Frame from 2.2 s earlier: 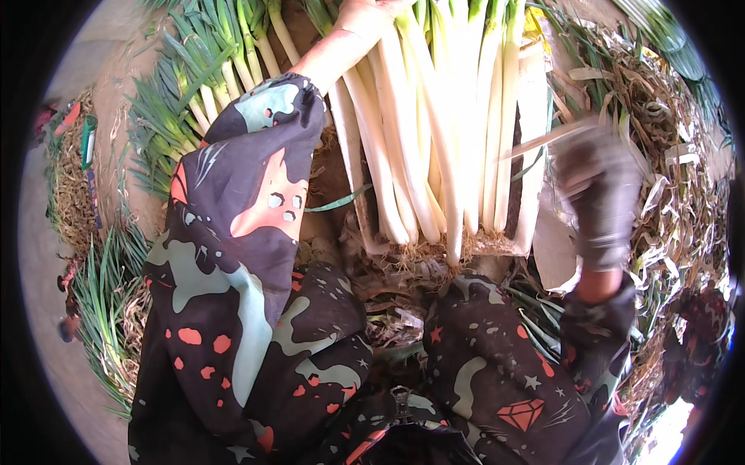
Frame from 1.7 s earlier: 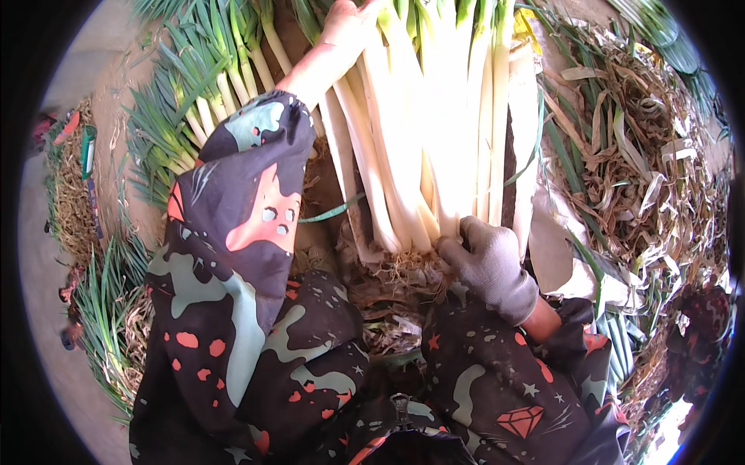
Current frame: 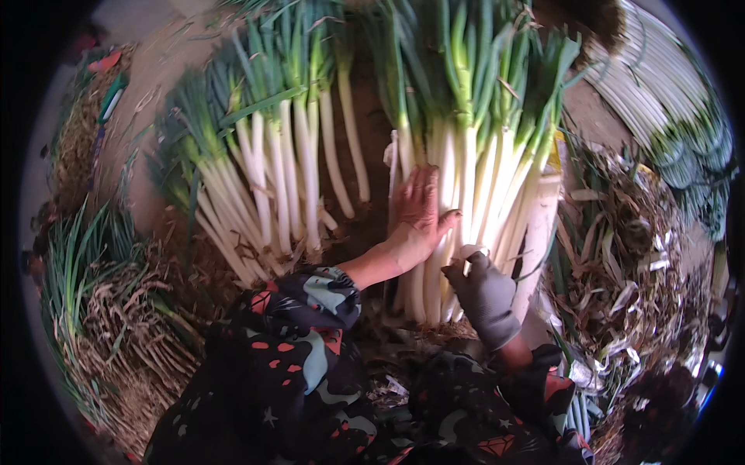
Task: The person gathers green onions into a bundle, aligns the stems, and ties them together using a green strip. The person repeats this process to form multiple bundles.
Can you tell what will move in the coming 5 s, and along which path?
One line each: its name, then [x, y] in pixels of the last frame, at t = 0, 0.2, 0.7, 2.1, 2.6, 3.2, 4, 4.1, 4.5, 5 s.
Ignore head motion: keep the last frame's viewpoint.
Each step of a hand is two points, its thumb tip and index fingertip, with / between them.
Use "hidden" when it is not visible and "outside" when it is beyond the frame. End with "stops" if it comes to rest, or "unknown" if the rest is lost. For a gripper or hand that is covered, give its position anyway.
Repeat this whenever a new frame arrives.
pair of green onions: [270, 145] [270, 145] [260, 150] [277, 191] [286, 195] [303, 201] [531, 176] [543, 183] [532, 190] [533, 192]
left hand: [455, 216]/[431, 168] [454, 208]/[431, 160] [282, 197]/[262, 189] [287, 195]/[299, 194] [296, 201]/[308, 193] [320, 203]/[331, 195] [580, 42]/[576, 42] [582, 104]/[579, 101] [543, 144]/[544, 139] [539, 167]/[558, 138]
right hand: [452, 271]/[469, 257] [498, 255]/[498, 254] [379, 288]/[375, 265] [359, 315]/[369, 289] [374, 296]/[380, 273] [346, 323]/[352, 303] [464, 325]/[495, 286] [479, 318]/[507, 287] [490, 308]/[521, 283] [494, 297]/[510, 279]

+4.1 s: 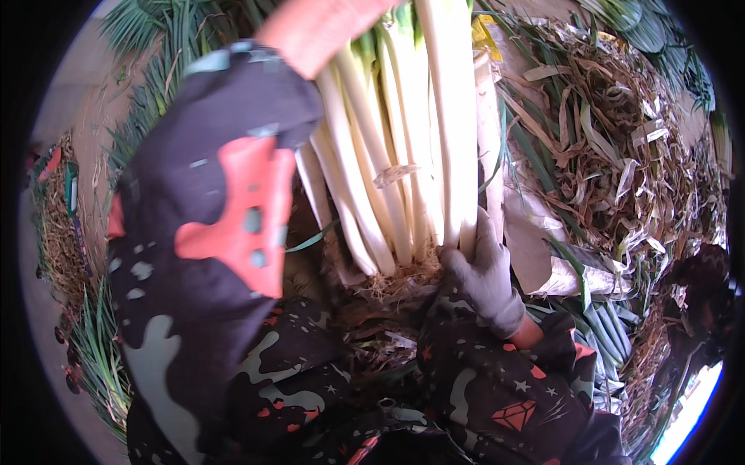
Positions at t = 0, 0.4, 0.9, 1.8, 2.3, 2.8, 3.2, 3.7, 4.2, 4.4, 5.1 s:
pair of green onions: [449, 64] [465, 81] [466, 83] [464, 115] [457, 80] hidden hidden hidden hidden hidden hidden
pair of green onions: hidden hidden hidden hidden hidden [191, 154] [203, 157] [178, 187] [208, 197] stops
left hand: outside [459, 30]/[459, 24] [461, 54]/[470, 15] [469, 64]/[483, 43] [412, 48]/[389, 0] [337, 71]/[295, 31] [238, 158]/[224, 167] [236, 179]/[250, 187] [243, 190]/[258, 171] stops
right hand: [445, 249]/[470, 202] [462, 232]/[489, 192] [464, 217]/[475, 190] [496, 155]/[498, 152] [401, 221]/[410, 216] [397, 231]/[404, 226] [401, 228]/[409, 226] [279, 262]/[302, 231] [312, 282]/[310, 268] [310, 250]/[316, 243] [308, 251]/[322, 235]

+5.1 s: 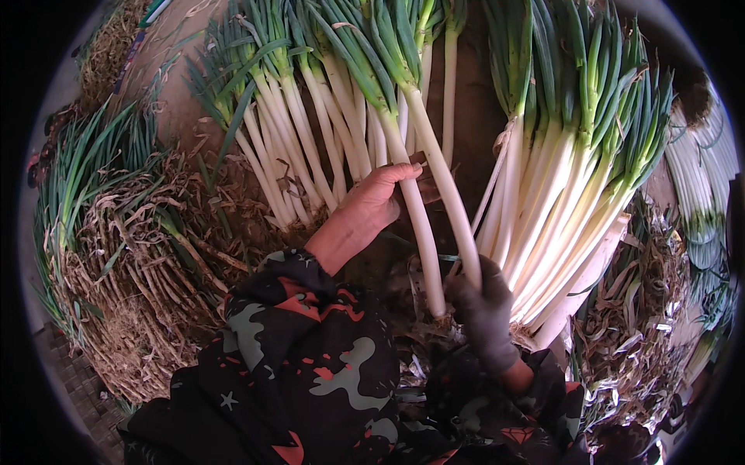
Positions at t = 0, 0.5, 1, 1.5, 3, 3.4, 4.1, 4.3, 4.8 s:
pair of green onions: [417, 153] [424, 158] [429, 178] [656, 262] [604, 240] [611, 233] hidden hidden hidden
bunch of three green onions: hidden hidden hidden hidden hidden hidden [412, 75] [401, 75] [392, 81]
left hand: [416, 165]/[430, 157] [434, 175]/[445, 171] [405, 83]/[419, 89] [676, 176]/[667, 161] [613, 216]/[630, 195] [625, 222]/[640, 201] [404, 135]/[408, 101] [397, 134]/[401, 100] [395, 120]/[384, 97]
right hand: [460, 271]/[463, 260] [448, 296]/[440, 284] [440, 360]/[436, 313] [528, 334]/[569, 307] [536, 285]/[543, 287] [547, 282]/[575, 275] [447, 163]/[449, 155] [446, 153]/[450, 154] [455, 125]/[461, 125]

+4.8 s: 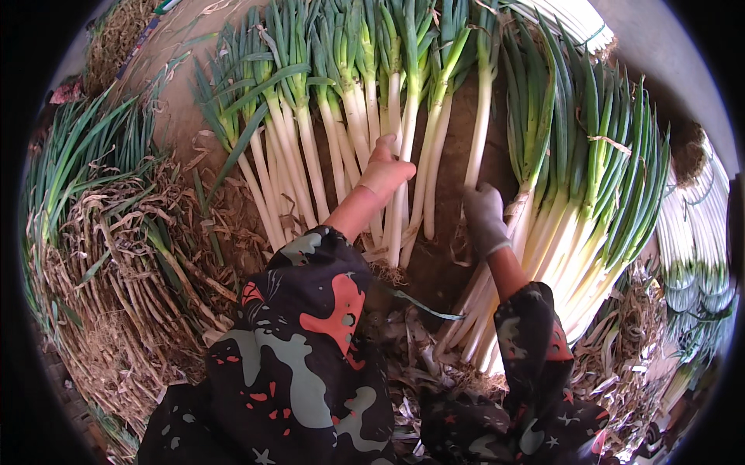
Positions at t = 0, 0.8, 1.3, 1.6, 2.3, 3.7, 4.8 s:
bunch of three green onions: [410, 130] [431, 134] [460, 143] [506, 126] [465, 223] [582, 288] [577, 276]
pale onion peel strip: hidden [407, 223] [414, 228] [477, 216] hidden hidden hidden
left hand: [408, 172]/[399, 144] [424, 136]/[419, 144] [463, 142]/[460, 138] [449, 243]/[445, 263] [470, 153]/[480, 176] [609, 269]/[636, 263] [634, 218]/[641, 194]
right hand: [466, 184]/[470, 183] [429, 180]/[429, 182] [468, 212]/[450, 227] [538, 194]/[515, 195] [438, 406]/[446, 341] [515, 356]/[516, 361] [519, 351]/[522, 351]

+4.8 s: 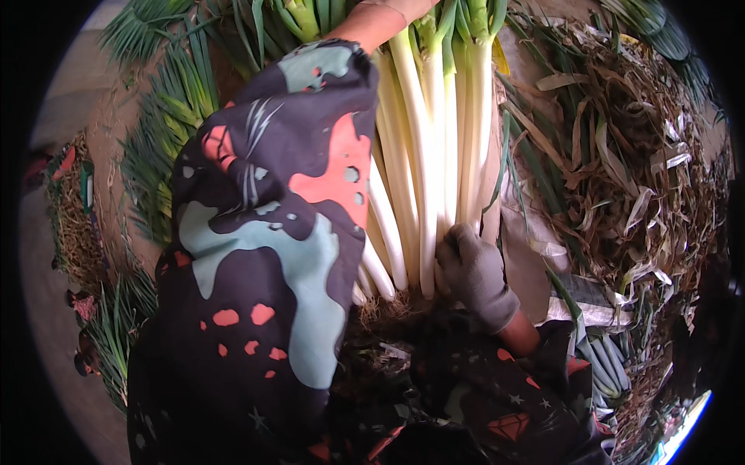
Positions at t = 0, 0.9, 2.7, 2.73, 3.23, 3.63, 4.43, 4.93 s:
bunch of three green onions: [433, 110] [430, 154] hidden hidden hidden hidden hidden hidden
pair of thick green onions: hidden hidden [188, 197] [188, 197] [203, 182] [151, 243] [284, 144] [302, 132]
pale onion peel strip: hidden hidden [265, 265] [265, 265] [265, 265] [264, 297] [317, 168] [328, 160]
left hand: outside [440, 145]/[446, 95] [401, 149]/[357, 105] [396, 148]/[347, 108] unknown
right hand: [441, 244]/[449, 241] [423, 251]/[444, 244] [314, 256]/[331, 253] [289, 244]/[306, 237] [250, 216]/[257, 180] [211, 256]/[228, 244] [369, 229]/[395, 188] [394, 249]/[416, 225]

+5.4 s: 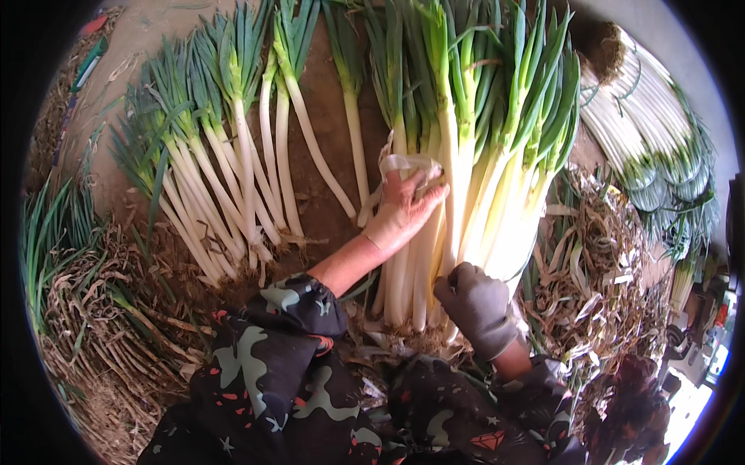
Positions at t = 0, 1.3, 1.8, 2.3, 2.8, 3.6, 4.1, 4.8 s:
pair of thick green onions: [459, 163] [515, 174] [568, 217] [520, 215] [514, 217] [510, 216] [503, 220] [496, 198]
pale onion peel strip: [405, 163] [405, 169] [419, 190] stops
left hand: [440, 186]/[432, 178] [440, 227]/[432, 172] [475, 245]/[469, 207] [482, 233]/[487, 210] [505, 245]/[516, 226] [503, 238]/[513, 216] [508, 197]/[519, 184] [514, 200]/[532, 183]
right hand: [439, 285]/[459, 286] [487, 298]/[492, 273] [560, 312]/[564, 279] [489, 280]/[488, 274] [475, 286]/[483, 295] [476, 283]/[485, 283] [467, 279]/[476, 276] [435, 260]/[455, 259]

